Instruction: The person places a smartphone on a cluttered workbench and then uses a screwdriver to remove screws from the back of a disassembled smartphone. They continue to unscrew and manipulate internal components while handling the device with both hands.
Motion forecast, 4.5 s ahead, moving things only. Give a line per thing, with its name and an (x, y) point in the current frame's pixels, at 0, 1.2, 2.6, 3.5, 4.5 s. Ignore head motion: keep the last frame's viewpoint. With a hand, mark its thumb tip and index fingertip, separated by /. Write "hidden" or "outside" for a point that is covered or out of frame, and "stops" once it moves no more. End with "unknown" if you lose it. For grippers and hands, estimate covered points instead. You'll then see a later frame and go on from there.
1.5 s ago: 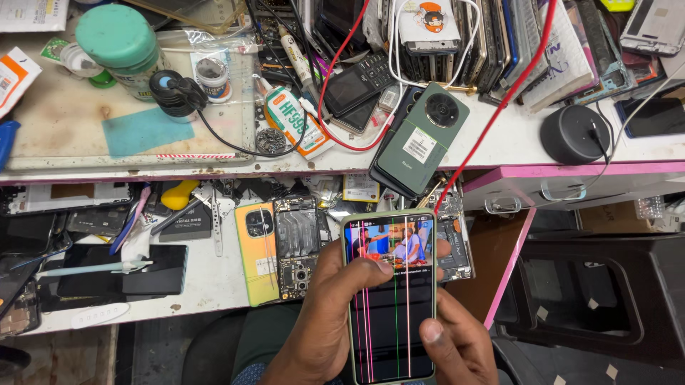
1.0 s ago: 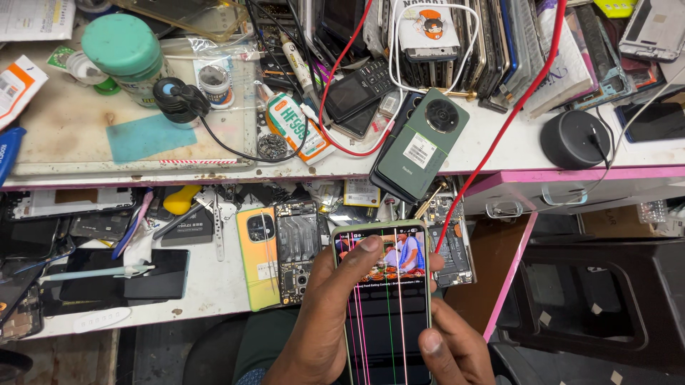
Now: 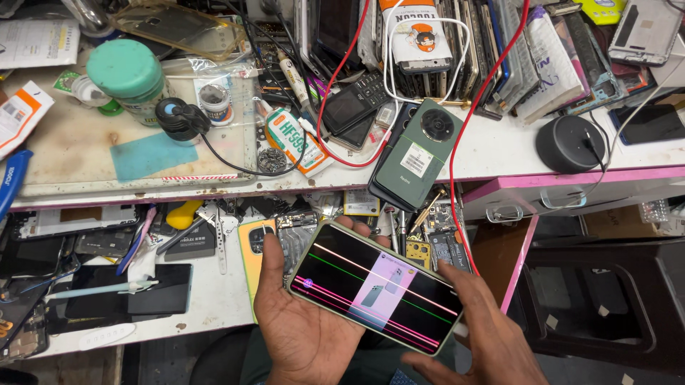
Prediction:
smartphone with lined screen: (375, 289) (533, 154) (507, 142) (511, 137) (506, 122)
red charging cable: (476, 105) (572, 15) (587, 6) (607, 13) (605, 4)
left hand: (263, 243)/(347, 224) (458, 161)/(494, 96) (439, 142)/(483, 92) (436, 156)/(479, 92) (440, 131)/(455, 75)
right hand: (407, 356)/(444, 260) (562, 201)/(607, 132) (533, 182)/(568, 132) (537, 169)/(572, 128) (528, 159)/(568, 146)

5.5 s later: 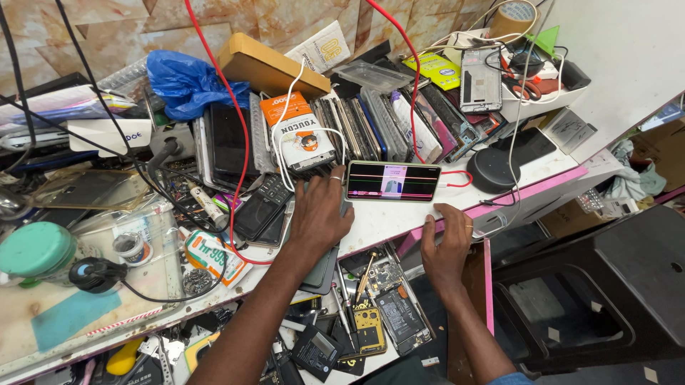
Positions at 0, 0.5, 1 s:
left hand: (349, 211)/(338, 168) (354, 212)/(344, 178) (355, 269)/(337, 230)

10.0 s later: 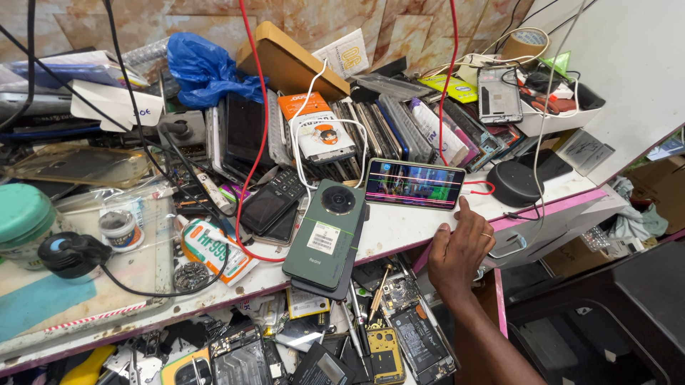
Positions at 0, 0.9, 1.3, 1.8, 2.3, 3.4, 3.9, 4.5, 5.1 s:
disassembled smartphone with exposed internals: (244, 366) (244, 366) (263, 384) (271, 384) outside outside outside outside outside
silver screwdriver with red cap: (352, 326) (352, 326) (352, 326) (352, 326) (352, 326) (352, 326) (358, 332) outside outside
right hand: (442, 228)/(463, 198) (412, 265)/(411, 267) outside outside outside (346, 327)/(355, 317) (353, 324)/(357, 334) outside outside

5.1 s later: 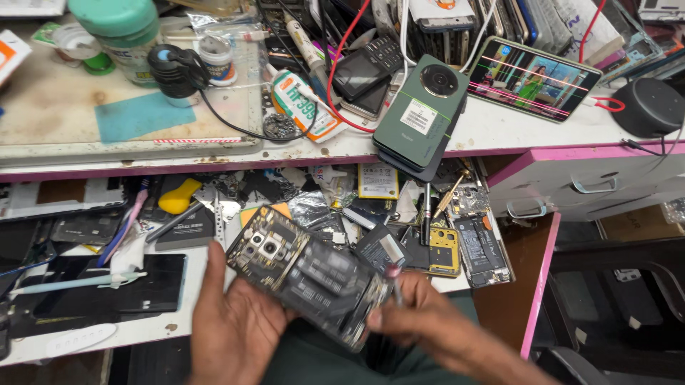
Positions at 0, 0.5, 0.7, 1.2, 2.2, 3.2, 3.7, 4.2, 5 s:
disassembled smartphone with exposed internals: (308, 278) (241, 323) (263, 329) (267, 330) (285, 319) (274, 310) (266, 309) (271, 307) (276, 308)
silver screwdriver with red cap: (396, 287) (378, 295) (351, 255) (327, 244) (379, 301) (379, 302) (371, 323) (367, 331) (352, 331)
small black speaker cover: hidden hidden hidden hidden (366, 303) (338, 322) (322, 349) (323, 350) (315, 360)
left hand: (211, 247)/(290, 237) (176, 284)/(247, 266) (202, 273)/(280, 264) (210, 277)/(278, 262) (239, 268)/(297, 263) (221, 258)/(281, 249) (221, 263)/(280, 255) (221, 264)/(279, 255) (232, 264)/(286, 257)
right hand: (374, 320)/(395, 317) (358, 302)/(362, 311) (351, 260)/(355, 256) (333, 251)/(340, 245) (380, 304)/(345, 273) (356, 297)/(351, 301) (338, 338)/(342, 318) (335, 346)/(341, 317) (321, 352)/(333, 317)

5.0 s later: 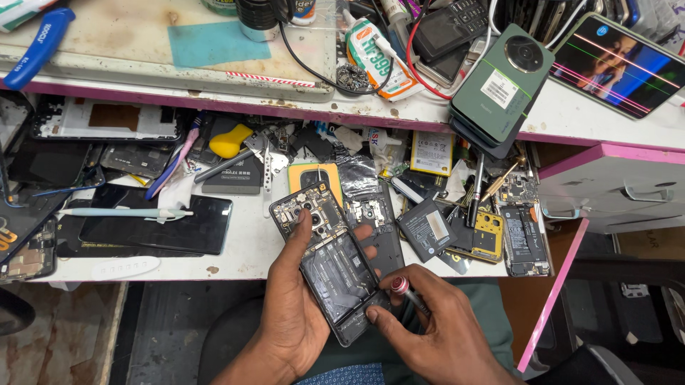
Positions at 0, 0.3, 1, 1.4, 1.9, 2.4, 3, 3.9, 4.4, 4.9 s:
disassembled smartphone with exposed internals: (330, 264) (329, 263) (386, 207) (382, 207) (380, 211) (380, 212) (380, 210) (325, 276) (335, 279) (331, 280)
silver screwdriver with red cap: (412, 297) (412, 293) (445, 263) (449, 261) (453, 258) (446, 260) (448, 262) (451, 247) (453, 215) (467, 215)
small black speaker cover: (361, 321) (359, 321) (389, 273) (392, 272) (395, 269) (390, 275) (387, 273) (347, 339) (361, 346) (350, 340)
left hand: (299, 212)/(342, 216) (296, 208)/(342, 213) (381, 276)/(376, 246) (379, 273)/(379, 247) (379, 267)/(381, 246) (375, 275)/(373, 246) (372, 273)/(375, 248) (275, 205)/(351, 216) (272, 207)/(363, 218) (281, 206)/(343, 223)
right hand: (370, 314)/(381, 283) (373, 316)/(390, 285) (409, 266)/(420, 263) (412, 271)/(417, 273) (430, 258)/(413, 269) (407, 277)/(411, 274) (422, 266)/(422, 252) (427, 253)/(426, 249) (427, 233)/(451, 222) (439, 218)/(446, 238)

